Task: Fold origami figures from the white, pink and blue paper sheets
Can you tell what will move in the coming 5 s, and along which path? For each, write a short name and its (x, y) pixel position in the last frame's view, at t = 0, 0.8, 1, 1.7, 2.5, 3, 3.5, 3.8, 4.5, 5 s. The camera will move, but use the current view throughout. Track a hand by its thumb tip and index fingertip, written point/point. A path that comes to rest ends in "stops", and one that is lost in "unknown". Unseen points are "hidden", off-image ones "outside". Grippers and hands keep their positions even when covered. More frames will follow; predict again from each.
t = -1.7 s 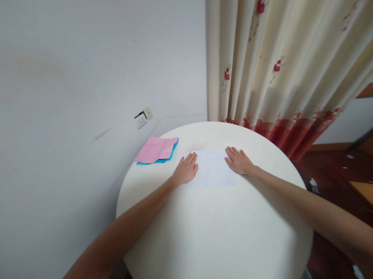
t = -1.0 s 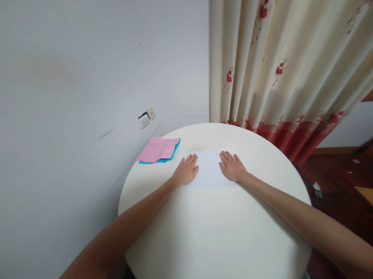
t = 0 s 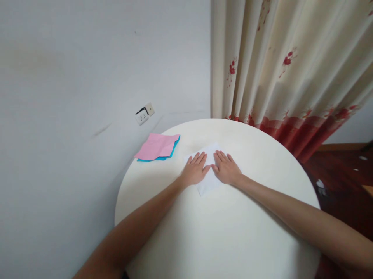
white paper sheet: (210, 168) (213, 176) (213, 177) (213, 177) (217, 179) (212, 170) (212, 168) (213, 170) (214, 168) (213, 165)
left hand: (208, 167)/(207, 156) (195, 159)/(199, 155) (194, 160)/(198, 155) (196, 162)/(201, 161) (208, 181)/(214, 168) (202, 170)/(203, 158) (204, 173)/(206, 163) (203, 170)/(204, 166) (199, 166)/(201, 167) (200, 160)/(202, 161)
right hand: (213, 166)/(214, 155) (230, 154)/(224, 147) (241, 150)/(236, 148) (238, 152)/(233, 151) (229, 155)/(225, 152) (222, 181)/(218, 159) (223, 179)/(219, 161) (224, 166)/(222, 167) (226, 159)/(223, 161) (227, 155)/(224, 155)

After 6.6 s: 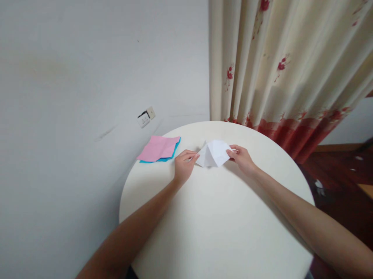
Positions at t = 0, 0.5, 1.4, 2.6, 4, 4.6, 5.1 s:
white paper sheet: (213, 154) (215, 163) (215, 172) (221, 169) (209, 178) stops
left hand: (199, 155)/(200, 156) (201, 156)/(203, 156) (211, 173)/(209, 174) (215, 173)/(211, 167) (211, 164)/(210, 170) (206, 159)/(206, 161) (208, 164)/(206, 170)
right hand: (226, 151)/(227, 151) (226, 150)/(224, 147) (218, 163)/(216, 164) (217, 159)/(218, 164) (213, 167)/(218, 171) stops

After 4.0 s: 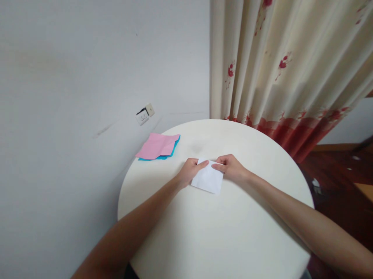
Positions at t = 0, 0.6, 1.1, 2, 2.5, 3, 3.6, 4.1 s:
white paper sheet: (208, 177) (208, 175) (210, 175) (213, 167) (211, 170) (206, 156) (211, 166) (211, 166)
left hand: (211, 162)/(209, 169) (206, 158)/(206, 159) (207, 162)/(205, 168) (205, 158)/(206, 160) (210, 171)/(209, 170) (209, 162)/(207, 159) (215, 175)/(215, 164) (213, 169)/(213, 162)
right hand: (212, 166)/(217, 170) (213, 166)/(215, 169) (213, 164)/(216, 168) (216, 157)/(214, 159) (213, 165)/(213, 161) (210, 166)/(212, 167) (217, 157)/(219, 162) (213, 164)/(212, 166)

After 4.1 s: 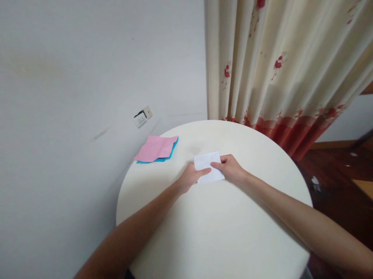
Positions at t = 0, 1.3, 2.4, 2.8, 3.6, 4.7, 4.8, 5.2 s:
white paper sheet: (209, 167) (213, 188) (209, 175) (208, 165) (209, 157) (209, 160) (207, 164) (207, 168)
left hand: (212, 170)/(211, 163) (213, 186)/(212, 187) (201, 157)/(204, 160) (207, 165)/(208, 165) (203, 160)/(202, 160) (205, 161)/(203, 152) (207, 163)/(208, 159) (208, 164)/(207, 163)

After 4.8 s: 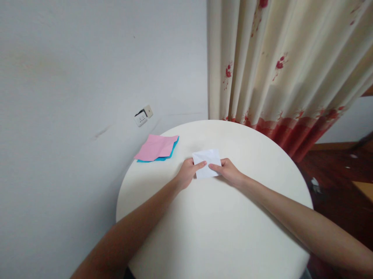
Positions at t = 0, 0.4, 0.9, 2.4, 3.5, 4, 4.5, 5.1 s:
white paper sheet: (207, 164) (207, 168) (206, 171) stops
left hand: (207, 162)/(208, 159) (208, 164)/(207, 163) (201, 156)/(202, 159) (210, 167)/(210, 169) (209, 165)/(209, 167) stops

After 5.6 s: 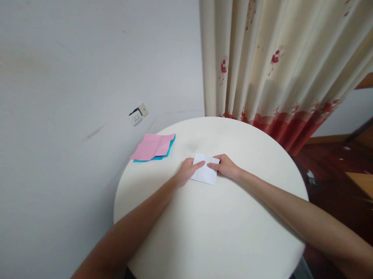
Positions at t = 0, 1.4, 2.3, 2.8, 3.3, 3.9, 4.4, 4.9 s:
left hand: (206, 162)/(206, 164) (207, 162)/(207, 164) (206, 162)/(207, 163) (206, 162)/(207, 164) (202, 157)/(204, 159) stops
right hand: (206, 166)/(212, 169) (207, 166)/(211, 169) (207, 166)/(211, 169) (207, 166)/(211, 169) (217, 148)/(214, 151) (212, 153)/(214, 153) stops

